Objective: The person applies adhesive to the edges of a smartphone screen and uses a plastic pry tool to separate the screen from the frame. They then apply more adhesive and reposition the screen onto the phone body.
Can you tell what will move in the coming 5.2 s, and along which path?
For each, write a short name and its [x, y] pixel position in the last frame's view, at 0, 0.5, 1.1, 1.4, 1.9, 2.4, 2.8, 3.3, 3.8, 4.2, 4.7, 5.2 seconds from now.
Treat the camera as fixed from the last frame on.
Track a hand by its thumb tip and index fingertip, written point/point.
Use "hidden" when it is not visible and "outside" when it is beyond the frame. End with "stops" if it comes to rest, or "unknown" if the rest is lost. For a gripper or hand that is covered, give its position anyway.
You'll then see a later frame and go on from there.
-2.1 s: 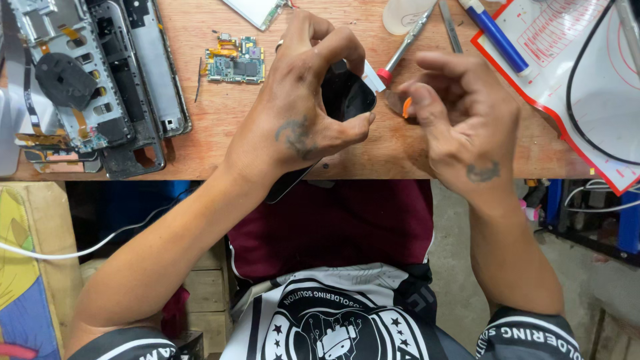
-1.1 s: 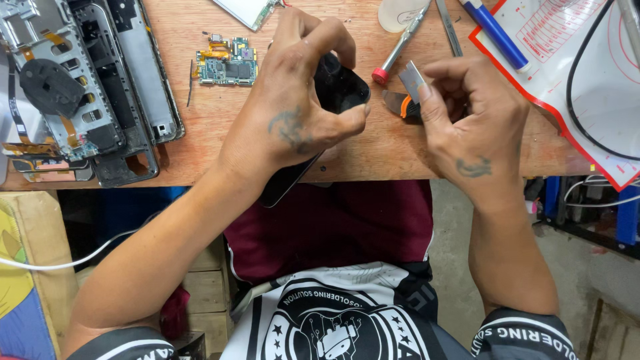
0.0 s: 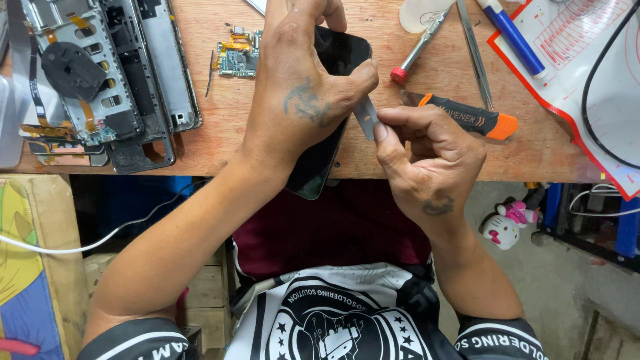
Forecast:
black smartphone screen panel: [323, 110] [322, 108] [318, 110] [317, 109] [313, 111] [304, 109] [302, 105] [294, 106] stops
smartphone body frame with green circuit board: [325, 112] [324, 110] [320, 112] [319, 111] [315, 113] [306, 110] [304, 107] [296, 108] stops
metal razor blade: [367, 118] [360, 119] [359, 119] [358, 119] [403, 93] [424, 71] [424, 71] hidden hidden hidden hidden hidden
translucent needle-tip squeeze bottle: [422, 12] [422, 12] [422, 12] [422, 12] [422, 12] [422, 12] [428, 6] [431, 84] [428, 75] [431, 71] [435, 63] [434, 63]
left hand: [369, 59]/[335, 27] [366, 56]/[333, 20] [362, 60]/[328, 29] [363, 57]/[326, 25] [356, 53]/[319, 26] [344, 46]/[306, 22] [334, 40]/[297, 11] [322, 30]/[288, 16] [331, 38]/[293, 19] [331, 40]/[295, 11] [334, 31]/[303, 18] [335, 29]/[300, 25]
right hand: [380, 123]/[383, 115] [371, 127]/[374, 111] [370, 124]/[373, 105] [370, 122]/[371, 103] [418, 101]/[417, 88] [445, 119]/[476, 93] [434, 32]/[470, 15] [423, 109]/[424, 58] [436, 101]/[413, 63] [449, 102]/[418, 67] [456, 87]/[418, 64] [464, 80]/[414, 62]

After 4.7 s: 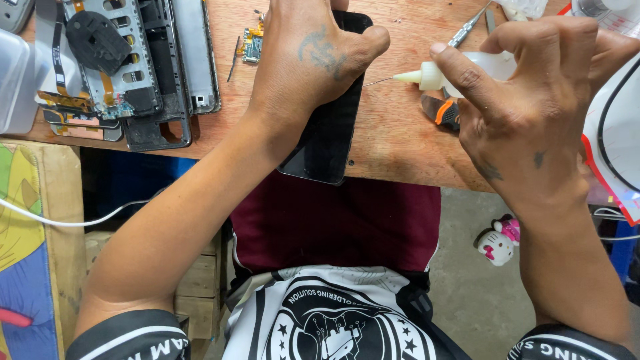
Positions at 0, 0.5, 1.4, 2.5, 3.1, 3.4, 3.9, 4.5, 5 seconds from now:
black smartphone screen panel: [326, 99] [324, 100] [321, 98] [340, 75] [420, 88] [439, 116] [454, 110] [455, 116] [436, 116]
smartphone body frame with green circuit board: [328, 101] [326, 102] [323, 100] [342, 77] [430, 88] [450, 112] [473, 108] [473, 113] [453, 111]
translucent needle-tip squeeze bottle: [470, 74] [467, 75] [463, 81] [413, 113] [471, 82] [494, 80] [516, 89] [518, 90] [504, 106]
left hand: [374, 32]/[343, 15] [375, 30]/[339, 22] [371, 24]/[337, 20] outside/[364, 0] [447, 126]/[451, 81] [460, 156]/[473, 121] [472, 178]/[497, 122] [460, 176]/[490, 136] [444, 170]/[458, 78]
right hand: [485, 100]/[453, 74] [493, 94]/[450, 71] [468, 101]/[436, 80] [374, 118]/[378, 83] [434, 144]/[407, 44] [473, 159]/[414, 43] [458, 168]/[475, 31] [449, 183]/[448, 31] [445, 186]/[427, 51]

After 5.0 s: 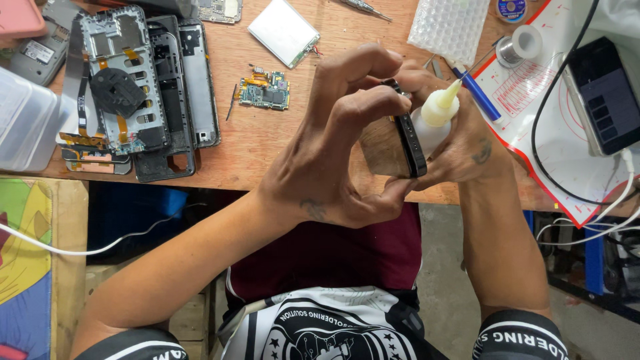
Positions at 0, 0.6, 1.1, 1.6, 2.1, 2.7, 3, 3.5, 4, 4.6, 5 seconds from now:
black smartphone screen panel: [392, 138] [397, 142] [402, 133] [406, 88] [381, 85] [380, 85] [379, 86] stops
smartphone body frame with green circuit board: [404, 133] [410, 137] [414, 127] [417, 82] [389, 87] [387, 87] stops
translucent needle-tip squeeze bottle: [432, 125] [435, 125] [436, 119] [442, 106] [445, 172] [463, 178] [466, 179] [464, 182] [463, 188] [460, 191] [461, 196]
left hand: [404, 179]/[394, 106] [404, 177]/[403, 109] [412, 163]/[412, 102] [403, 121]/[419, 28] [407, 66]/[374, 69] [411, 68]/[377, 78] [403, 65]/[375, 76] [423, 52]/[386, 97] [413, 52]/[379, 99] [417, 53]/[374, 110] [409, 50]/[372, 110]
right hand: [409, 195]/[383, 92] [406, 195]/[388, 88] [411, 186]/[404, 83] [403, 129]/[413, 57] [419, 184]/[447, 113] [433, 180]/[456, 136] [437, 181]/[457, 135] [442, 183]/[456, 140] [440, 185]/[452, 146] [438, 193]/[447, 148] [437, 195]/[450, 153]

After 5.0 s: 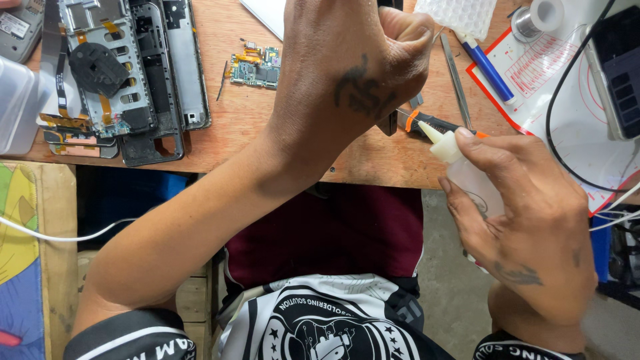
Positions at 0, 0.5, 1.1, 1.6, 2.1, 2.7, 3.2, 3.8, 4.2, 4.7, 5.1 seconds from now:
black smartphone screen panel: [385, 62] [381, 54] [407, 95] [400, 76] [402, 79] [413, 68] [410, 72] [407, 65] [406, 67] [403, 69] [391, 77]
smartphone body frame with green circuit board: [392, 62] [391, 54] [420, 93] [411, 74] [414, 75] [426, 71] [421, 78] [418, 69] [417, 69] [417, 74] [410, 82]
translucent needle-tip squeeze bottle: [473, 182] [529, 141] [439, 108] [435, 101] [442, 88] [446, 81] [438, 90] [432, 87] [430, 87] [432, 85] [425, 93]
left hand: [424, 15]/[379, 86] [408, 56]/[375, 39] [407, 152]/[440, 11] [415, 134]/outside [395, 109]/outside [393, 140]/[375, 54] [392, 129]/[386, 59] [382, 130]/[374, 63] [374, 122]/[378, 49] [391, 141]/[378, 58] [373, 140]/[375, 61]
right hand: [446, 181]/[464, 135] [481, 146]/[529, 98] [374, 146]/[414, 49] [372, 135]/[401, 43] [385, 118]/[400, 41] [415, 82]/[412, 20] [410, 84]/[404, 29] [407, 80]/[402, 35] [405, 71]/[399, 28] [419, 56]/[401, 30] [424, 52]/[391, 41]

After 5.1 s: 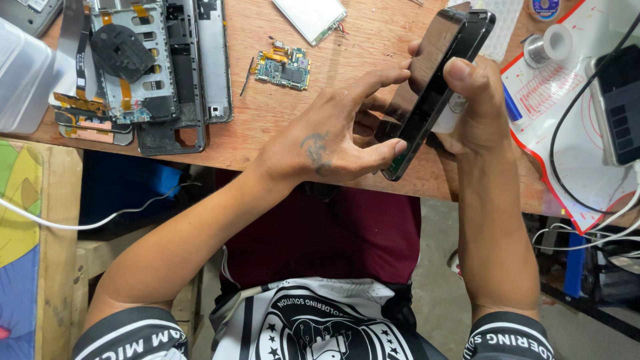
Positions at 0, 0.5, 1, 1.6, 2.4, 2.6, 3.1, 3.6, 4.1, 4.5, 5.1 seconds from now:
black smartphone screen panel: [422, 88] [387, 70] [369, 83] [360, 101] [372, 121] [367, 123] [351, 118] [356, 139] [356, 138] [357, 145] [355, 147]
smartphone body frame with green circuit board: [438, 95] [436, 94] [414, 106] [422, 121] [404, 127] [393, 127] [358, 136] [355, 144] [355, 143] [357, 149] [352, 154]
translucent needle-tip squeeze bottle: [452, 108] [456, 122] [443, 127] [452, 141] [426, 156] [421, 156] [481, 69] [473, 32] [471, 52] stops
left hand: [398, 148]/[409, 70] [369, 106]/[384, 80] [342, 99]/[343, 115] [325, 124]/[340, 130] [376, 203]/[352, 103] [368, 196]/[348, 91] [341, 197]/[322, 100] [329, 200]/[335, 115] [330, 200]/[333, 116] [316, 201]/[343, 123] [327, 204]/[338, 111]
right hand: [461, 69]/[421, 53] [482, 58]/[441, 54] [463, 70]/[427, 59] [486, 85]/[445, 77] [456, 111]/[411, 85] [446, 113]/[407, 79] [504, 42]/outside [456, 52]/outside [498, 56]/[560, 13] [398, 180]/[378, 91] [376, 178]/[345, 92]

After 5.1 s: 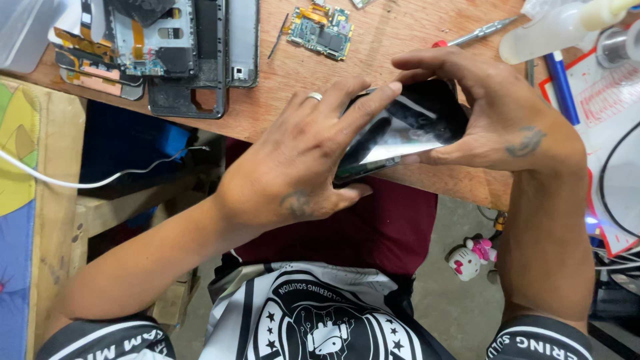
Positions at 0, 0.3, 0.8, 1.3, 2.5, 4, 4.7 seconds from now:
black smartphone screen panel: [398, 128] [389, 121] [401, 116] [397, 113] [395, 112] [402, 127] [402, 122]
smartphone body frame with green circuit board: [398, 137] [387, 144] [387, 135] stops
left hand: [353, 189]/[390, 83] [308, 147]/[333, 94] [306, 127]/[328, 97] [302, 117]/[323, 96] [306, 112]/[323, 95] [329, 150]/[330, 120] [333, 147]/[327, 112]
right hand: [415, 166]/[397, 61] [420, 159]/[409, 64] [442, 140]/[427, 77] [477, 129]/[513, 80] [486, 124]/[507, 107] [493, 131]/[502, 116] [498, 134]/[501, 121]

